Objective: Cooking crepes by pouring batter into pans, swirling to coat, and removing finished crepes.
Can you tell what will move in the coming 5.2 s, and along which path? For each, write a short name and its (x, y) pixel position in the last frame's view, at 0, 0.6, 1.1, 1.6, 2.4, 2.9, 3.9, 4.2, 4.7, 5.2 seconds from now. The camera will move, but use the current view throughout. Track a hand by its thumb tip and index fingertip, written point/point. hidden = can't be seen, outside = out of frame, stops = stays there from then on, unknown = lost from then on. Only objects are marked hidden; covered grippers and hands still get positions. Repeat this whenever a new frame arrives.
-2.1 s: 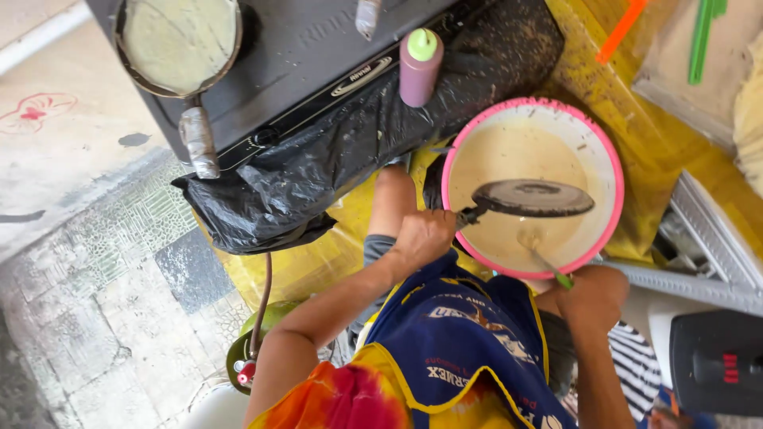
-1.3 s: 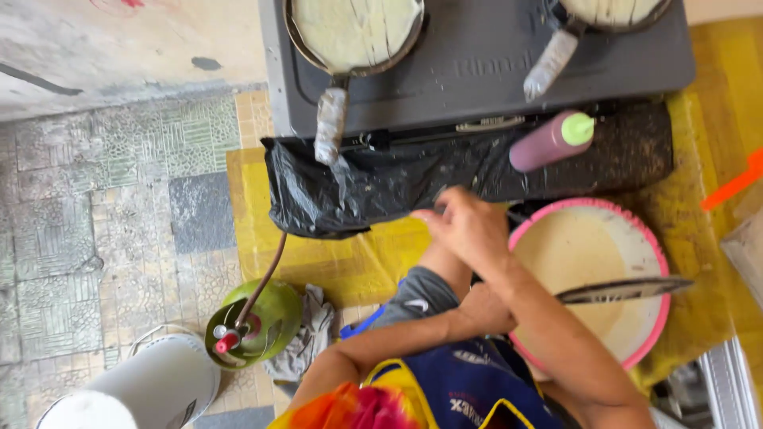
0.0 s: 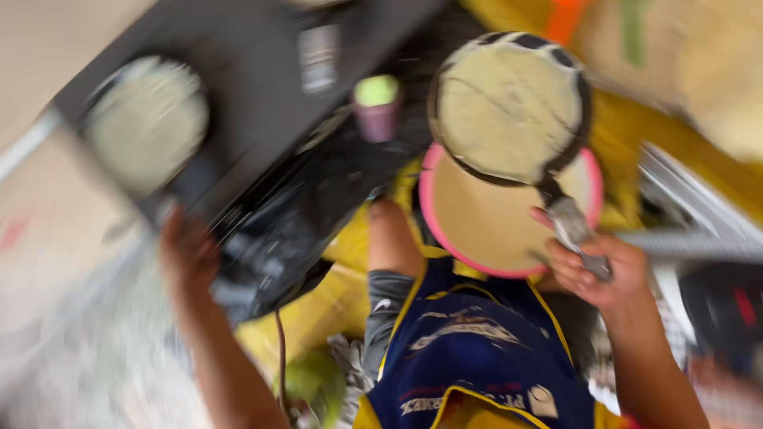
black frying pan with wrapped handle: (145, 124) (151, 151) stops
black frying pan with wrapped handle: (510, 108) outside outside (225, 191) (497, 214) (490, 212) (450, 199) (465, 190) (476, 174) (452, 156)
squeeze bottle with green cap: (377, 108) (377, 108) (377, 108) (377, 108) (546, 205) (583, 238) (350, 126) stops
ladle with green handle: hidden (559, 274) (559, 274) (559, 274) (559, 274) (559, 274) (551, 262) (577, 231) (557, 218) (555, 162)
right hand: (584, 247)/(534, 215) (690, 192)/outside (718, 154)/(686, 145) (386, 173)/(411, 143) (530, 241)/(540, 196) (551, 249)/(566, 205) (555, 284)/(565, 264) (616, 253)/(615, 250) (625, 263)/(619, 236) (616, 220)/(607, 192)

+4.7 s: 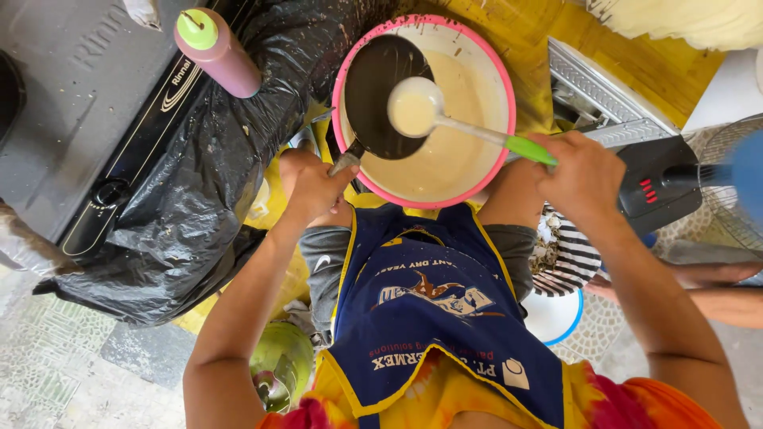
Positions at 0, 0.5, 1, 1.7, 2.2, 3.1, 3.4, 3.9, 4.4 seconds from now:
black frying pan with wrapped handle: (387, 97) (357, 78) (387, 58) (449, 115) (458, 103) (437, 97) (458, 101) (438, 95) (430, 87)
ladle with green handle: (471, 129) (456, 62) (452, 114) (506, 104) (520, 82) (532, 99) (495, 163) (467, 185) (479, 197)
left hand: (356, 170)/(341, 186) (333, 155)/(342, 180) (384, 165)/(393, 182) (402, 195)/(394, 206) (427, 208)/(422, 217) (397, 190)/(385, 201) (363, 177)/(344, 187) (364, 165)/(350, 169) (368, 169)/(356, 178)
right hand: (540, 164)/(532, 138) (525, 119)/(512, 87) (527, 164)/(513, 141) (544, 165)/(552, 136) (564, 154)/(566, 120) (563, 168)/(575, 139) (526, 187)/(529, 186) (482, 203)/(482, 197) (261, 136)/(248, 121)

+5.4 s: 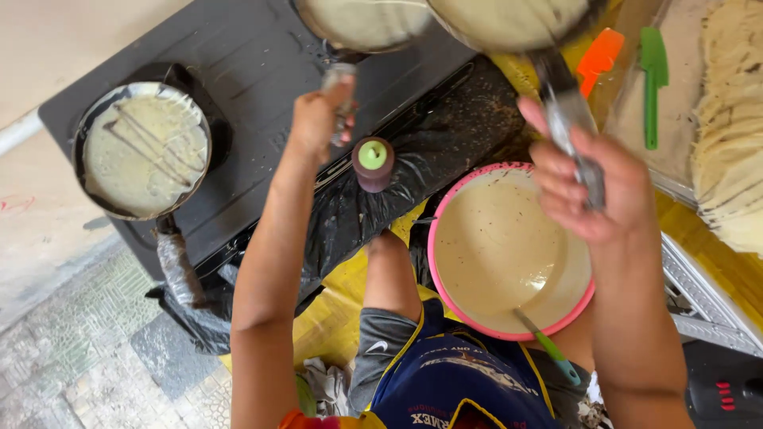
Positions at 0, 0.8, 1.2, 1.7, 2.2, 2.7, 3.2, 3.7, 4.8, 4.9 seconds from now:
black frying pan with wrapped handle: (364, 10) (393, 15) (393, 15) (393, 15) hidden hidden hidden hidden hidden hidden
black frying pan with wrapped handle: (513, 12) outside outside (629, 119) (705, 58) outside outside hidden (296, 234) (344, 232)
squeeze bottle with green cap: (373, 164) (373, 164) (373, 164) (373, 164) (373, 164) (373, 164) (373, 164) (373, 164) (401, 154) (449, 167)
thin crepe with chocolate stripes: (510, 14) outside outside outside outside outside outside outside hidden hidden
left hand: (353, 80)/(355, 109) (302, 223)/(318, 272) (404, 283)/(403, 317) (637, 326)/(614, 257) (643, 220)/(622, 202) outside outside outside (338, 348)/(330, 363) (363, 340)/(352, 358)
right hand: (575, 144)/(523, 114) (740, 320)/outside (706, 307)/outside (624, 288)/(586, 272) outside outside outside outside (388, 164)/(416, 134) (432, 172)/(457, 140)

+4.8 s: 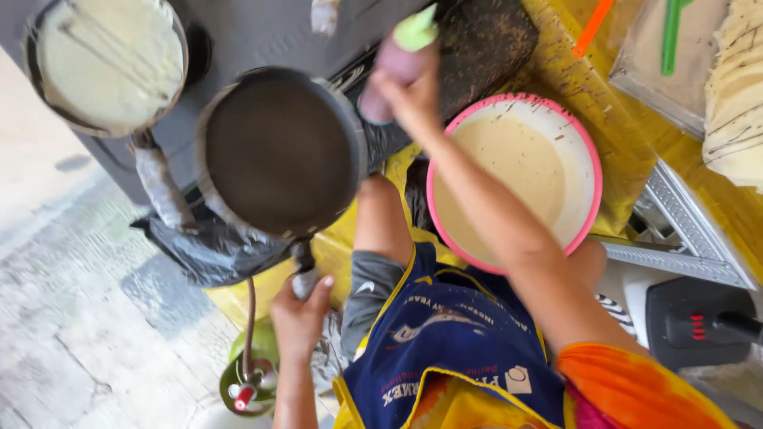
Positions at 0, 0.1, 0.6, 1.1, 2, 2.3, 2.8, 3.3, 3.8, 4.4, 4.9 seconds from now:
black frying pan with wrapped handle: (281, 153) (335, 155) (516, 204) (490, 176) (471, 175) (484, 166) (516, 165) (497, 149) (547, 147) (556, 195) (551, 178)
squeeze bottle with green cap: (398, 68) (454, 79) (572, 250) (595, 192) (386, 69) stops
ladle with green handle: (540, 279) (540, 279) (540, 279) (540, 279) (548, 256) (600, 240) (579, 216) (603, 172) (580, 214) (621, 204) (638, 209)
left hand: (330, 275)/(322, 290) (355, 268)/(344, 286) (468, 273)/(448, 278) (442, 263)/(426, 274) (419, 258)/(395, 268) (428, 233)/(403, 235) (453, 210)/(438, 222) (441, 213)/(440, 228) (489, 223)/(481, 242) (484, 254)/(465, 262) (481, 250)/(464, 252)
right hand: (385, 77)/(416, 44) (434, 84)/(464, 46) (551, 263)/(561, 222) (564, 187)/(600, 162) (559, 266)/(559, 276) (641, 268)/(641, 272) (639, 278)/(636, 251) (647, 235)/(659, 206) (645, 280)/(637, 252) (641, 271)/(661, 253) (651, 277)/(675, 261)

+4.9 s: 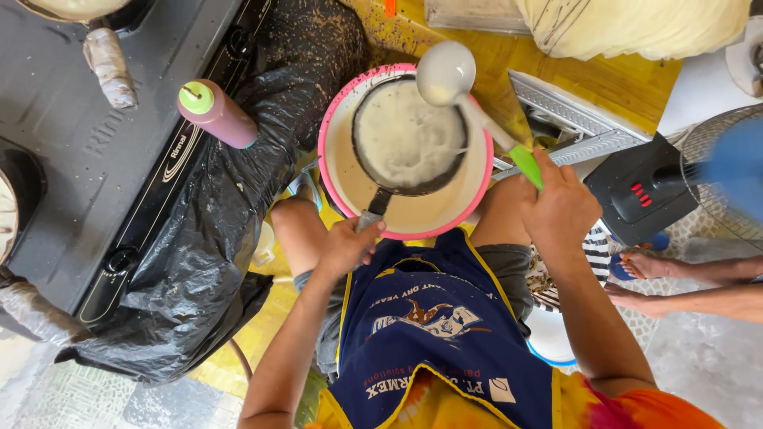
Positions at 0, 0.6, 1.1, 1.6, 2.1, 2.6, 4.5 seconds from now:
black frying pan with wrapped handle: (5, 214) (5, 214) (5, 214) (5, 214) outside outside hidden
black frying pan with wrapped handle: (409, 135) (397, 162) (362, 140) (334, 133) (341, 157) outside outside
ladle with green handle: (489, 125) (453, 207) hidden hidden hidden hidden (475, 222)
left hand: (383, 226)/(374, 235) (355, 233)/(346, 236) (364, 227)/(347, 227) (362, 220)/(352, 241) (354, 229)/(353, 245) (119, 241)/(140, 247) (347, 201)/(351, 203)
right hand: (525, 178)/(537, 154) (469, 233)/(473, 223) (357, 222)/(350, 193) (107, 48)/(111, 69) (4, 288)/(51, 300) outside outside

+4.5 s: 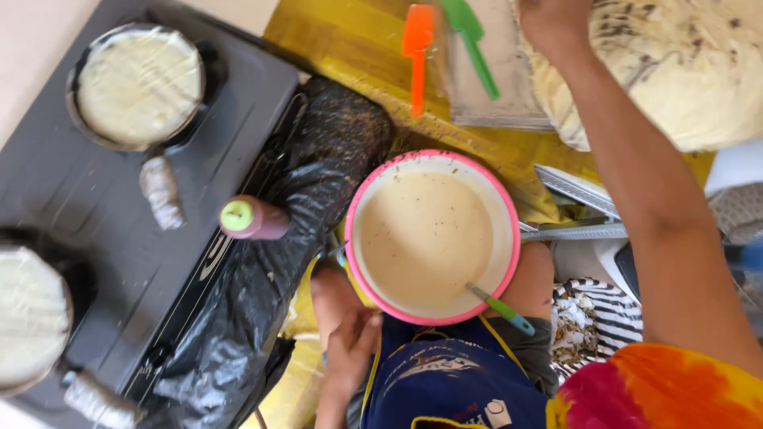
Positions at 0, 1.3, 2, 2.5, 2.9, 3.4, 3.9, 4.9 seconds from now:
black frying pan with wrapped handle: hidden (411, 285) (387, 271) (145, 360) (388, 266) (407, 234) (396, 224) (434, 253)
squeeze bottle with green cap: (254, 218) (457, 303) (474, 251) (259, 231) stops
ladle with green handle: (497, 307) (497, 307) (497, 307) (498, 305) (499, 303) (538, 289) (476, 279) (481, 273)
left hand: (377, 319)/(380, 315) (393, 381)/(386, 393) (372, 382)/(366, 398) outside (371, 382)/(364, 403) (365, 321)/(344, 326) (369, 303)/(371, 323) (404, 308)/(403, 328)
right hand: outside (452, 330)/(441, 275) (451, 259)/(471, 208) (274, 269)/(289, 204) (511, 285)/(527, 305) (601, 305)/(600, 291) (550, 310)/(534, 287) (536, 311)/(533, 285)

